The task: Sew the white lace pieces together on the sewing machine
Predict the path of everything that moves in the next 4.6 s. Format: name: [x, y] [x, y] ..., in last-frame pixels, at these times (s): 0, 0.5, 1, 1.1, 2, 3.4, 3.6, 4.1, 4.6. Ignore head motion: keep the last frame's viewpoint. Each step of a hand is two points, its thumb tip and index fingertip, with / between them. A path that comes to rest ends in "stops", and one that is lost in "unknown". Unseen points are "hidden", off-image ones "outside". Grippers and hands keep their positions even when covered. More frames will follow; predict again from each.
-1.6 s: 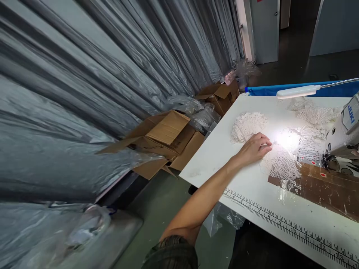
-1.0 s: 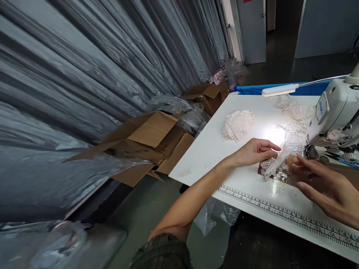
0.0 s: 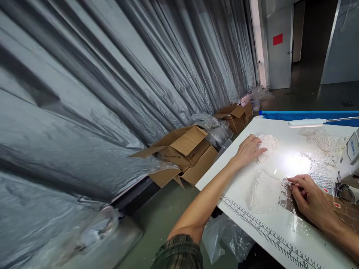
white lace piece: [266, 146] [273, 153] [297, 182] [300, 185] [311, 200] [316, 215] [315, 215] [317, 214] [322, 215]
left hand: [264, 150]/[261, 146] [269, 145]/[268, 150] [283, 165]/[285, 163] [284, 164]/[288, 162] [311, 207]/[312, 180] [263, 131]/[260, 130] [277, 154]/[268, 136] [296, 150]/[288, 130] [328, 166]/[329, 166]
right hand: [293, 185]/[285, 182] [300, 176]/[293, 176] [303, 182]/[299, 166] [303, 185]/[298, 166] [310, 216]/[313, 188] [337, 212]/[330, 205] [338, 212]/[330, 205] [346, 211]/[337, 210] [350, 203]/[345, 213]

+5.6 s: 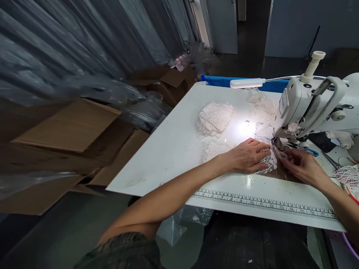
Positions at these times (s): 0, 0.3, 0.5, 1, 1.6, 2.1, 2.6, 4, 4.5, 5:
left hand: [268, 167]/[270, 154] [270, 155]/[272, 152] [272, 159]/[269, 158] [269, 155]/[268, 156] [268, 158]/[267, 161] [269, 159]/[269, 162] [268, 155]/[267, 155] [269, 156]/[270, 149] stops
right hand: [279, 158]/[280, 158] [276, 160]/[273, 160] [275, 161]/[270, 161] [281, 156]/[271, 152] [283, 155]/[275, 149] [284, 159]/[273, 156] [280, 162]/[271, 160] stops

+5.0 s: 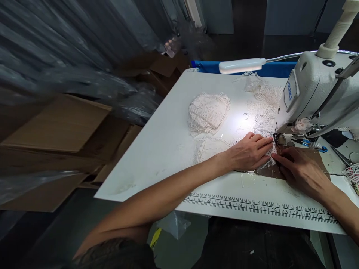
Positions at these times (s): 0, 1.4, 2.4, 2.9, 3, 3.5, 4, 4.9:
white lace piece: [264, 155] [264, 155] [263, 151] [262, 149] [262, 147] [260, 141] [266, 138] [264, 134]
left hand: [270, 158]/[272, 146] [270, 155]/[272, 147] [270, 152]/[273, 147] [269, 152]/[274, 147] [270, 152]/[273, 146] [272, 144]/[272, 138] [273, 147]/[271, 146] [275, 144]/[272, 148]
right hand: [283, 162]/[273, 157] [282, 160]/[274, 158] [282, 160]/[272, 154] [283, 159]/[273, 154] [283, 159]/[273, 154] [281, 156]/[273, 148] [297, 149]/[291, 151] [292, 152]/[284, 147]

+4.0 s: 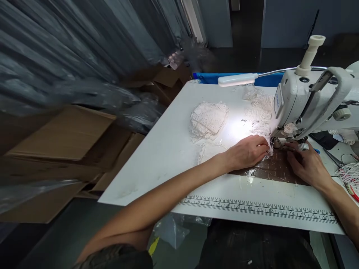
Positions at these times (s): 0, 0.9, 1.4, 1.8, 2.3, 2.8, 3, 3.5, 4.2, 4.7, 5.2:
white lace piece: [261, 142] [260, 139] [259, 139] [260, 137] [260, 138] [257, 133] [253, 132] [251, 130] [252, 130] [259, 135] [259, 136]
blue-handled thread snips: [314, 149] [314, 149] [314, 149] [314, 149] [310, 144] [297, 163] [284, 149] [273, 145] [272, 145] [292, 146] [316, 146]
left hand: [268, 150]/[267, 150] [270, 148]/[268, 151] [271, 150]/[267, 152] [266, 146]/[262, 148] [262, 153]/[263, 161] [271, 151]/[270, 144] [270, 148]/[266, 137] [265, 145]/[264, 136] [266, 147]/[266, 135] [269, 150]/[268, 149] [270, 148]/[267, 150]
right hand: [290, 152]/[286, 154] [286, 155]/[280, 151] [285, 155]/[278, 150] [281, 157]/[272, 149] [300, 148]/[298, 148] [289, 163]/[291, 160] [283, 152]/[285, 156] [271, 146]/[274, 147] [271, 146]/[273, 151] [295, 144]/[294, 147] [286, 150]/[281, 150]

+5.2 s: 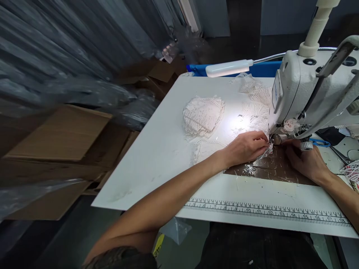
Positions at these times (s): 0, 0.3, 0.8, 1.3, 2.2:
left hand: [269, 146]/[267, 148] [268, 146]/[263, 149] [266, 150]/[265, 150] [265, 151]/[265, 151] [265, 155]/[265, 152]
right hand: [288, 147]/[282, 147] [284, 150]/[277, 145] [282, 155]/[270, 149] [285, 149]/[275, 139] [280, 157]/[270, 149]

